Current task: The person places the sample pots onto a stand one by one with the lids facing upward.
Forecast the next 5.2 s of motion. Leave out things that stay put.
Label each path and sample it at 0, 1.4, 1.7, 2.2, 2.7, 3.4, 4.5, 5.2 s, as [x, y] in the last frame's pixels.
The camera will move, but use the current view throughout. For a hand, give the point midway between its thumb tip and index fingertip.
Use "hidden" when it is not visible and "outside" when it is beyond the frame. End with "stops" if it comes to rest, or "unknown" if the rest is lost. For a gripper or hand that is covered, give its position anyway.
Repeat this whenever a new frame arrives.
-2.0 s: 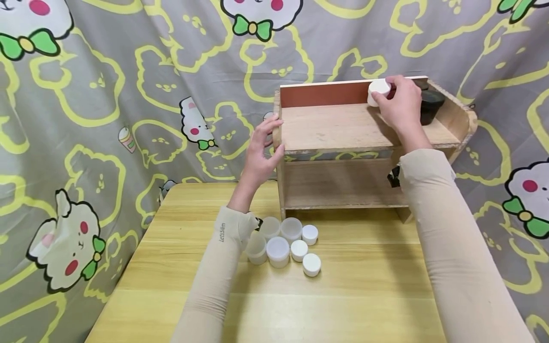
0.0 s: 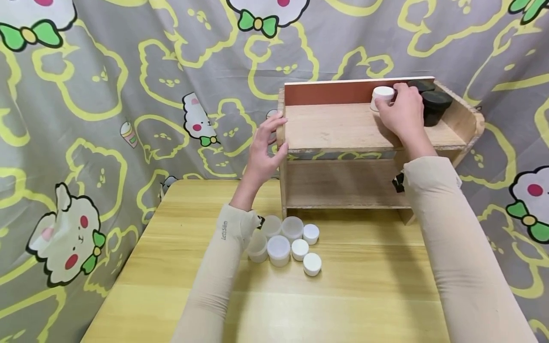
small white sample pot: [312, 264] [312, 264] [312, 264] [312, 264] [313, 264] [317, 262] [327, 234] [332, 209]
right hand: [392, 89] [332, 214] [327, 237] [318, 260] [312, 266] [315, 264] [325, 235] [330, 209]

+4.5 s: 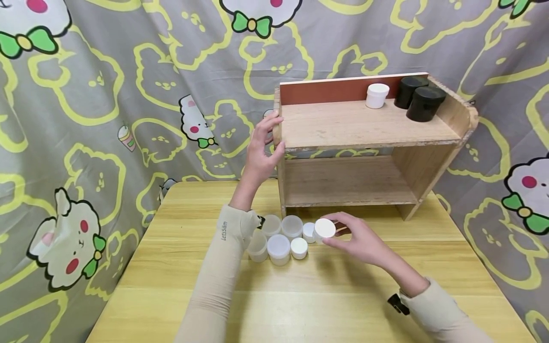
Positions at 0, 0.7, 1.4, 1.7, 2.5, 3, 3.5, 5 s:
small white sample pot: [324, 231] [327, 205] [347, 170] [359, 148] [384, 103] stops
right hand: [323, 233] [327, 206] [348, 169] [361, 147] [386, 98] [385, 92] [386, 95] [391, 95]

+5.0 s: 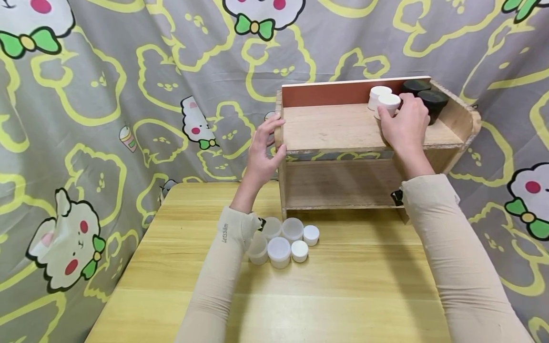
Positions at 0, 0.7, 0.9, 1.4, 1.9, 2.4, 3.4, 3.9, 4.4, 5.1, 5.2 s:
right hand: [394, 98] [395, 98] [395, 99] [400, 101] [373, 125] [335, 175] [313, 233] [310, 233] [309, 236] [312, 233] [313, 232]

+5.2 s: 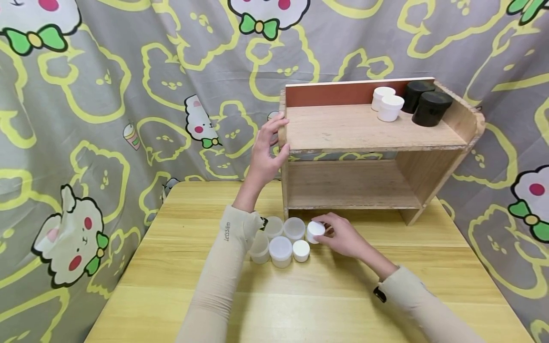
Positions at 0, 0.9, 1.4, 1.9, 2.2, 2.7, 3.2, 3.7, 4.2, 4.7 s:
small white sample pot: [316, 232] [323, 210] [332, 191] [347, 161] [356, 137] [360, 110] [359, 102] stops
right hand: [315, 231] [322, 209] [332, 188] [350, 157] [359, 131] [362, 102] [360, 94] stops

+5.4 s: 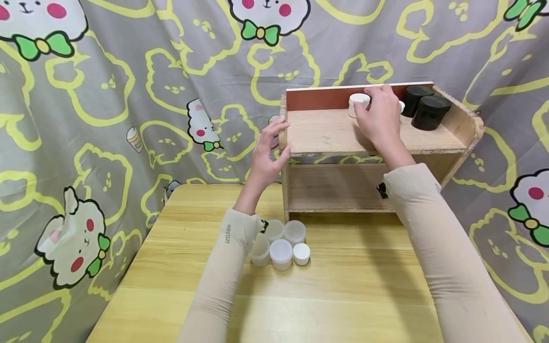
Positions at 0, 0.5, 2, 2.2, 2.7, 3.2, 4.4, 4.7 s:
small white sample pot: [301, 253] [301, 253] [301, 253] [301, 252] [301, 254] [301, 254] [316, 208] [326, 192]
right hand: [362, 93] [356, 119] [303, 246] [302, 251] [301, 257] [301, 255] [317, 207] [329, 191]

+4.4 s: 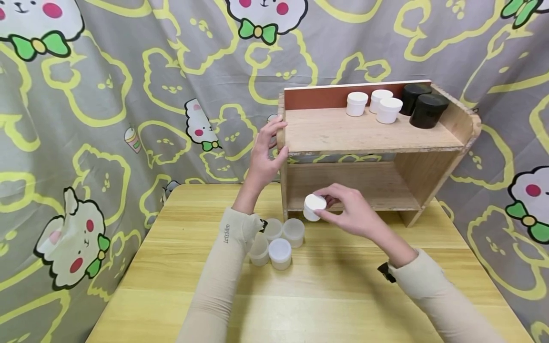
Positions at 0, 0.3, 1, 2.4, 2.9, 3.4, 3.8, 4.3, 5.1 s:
small white sample pot: [314, 207] [324, 191] [352, 154] [362, 113] stops
right hand: [315, 206] [327, 190] [358, 149] [368, 108] [368, 106] [369, 104] [371, 104] [387, 105] [480, 108]

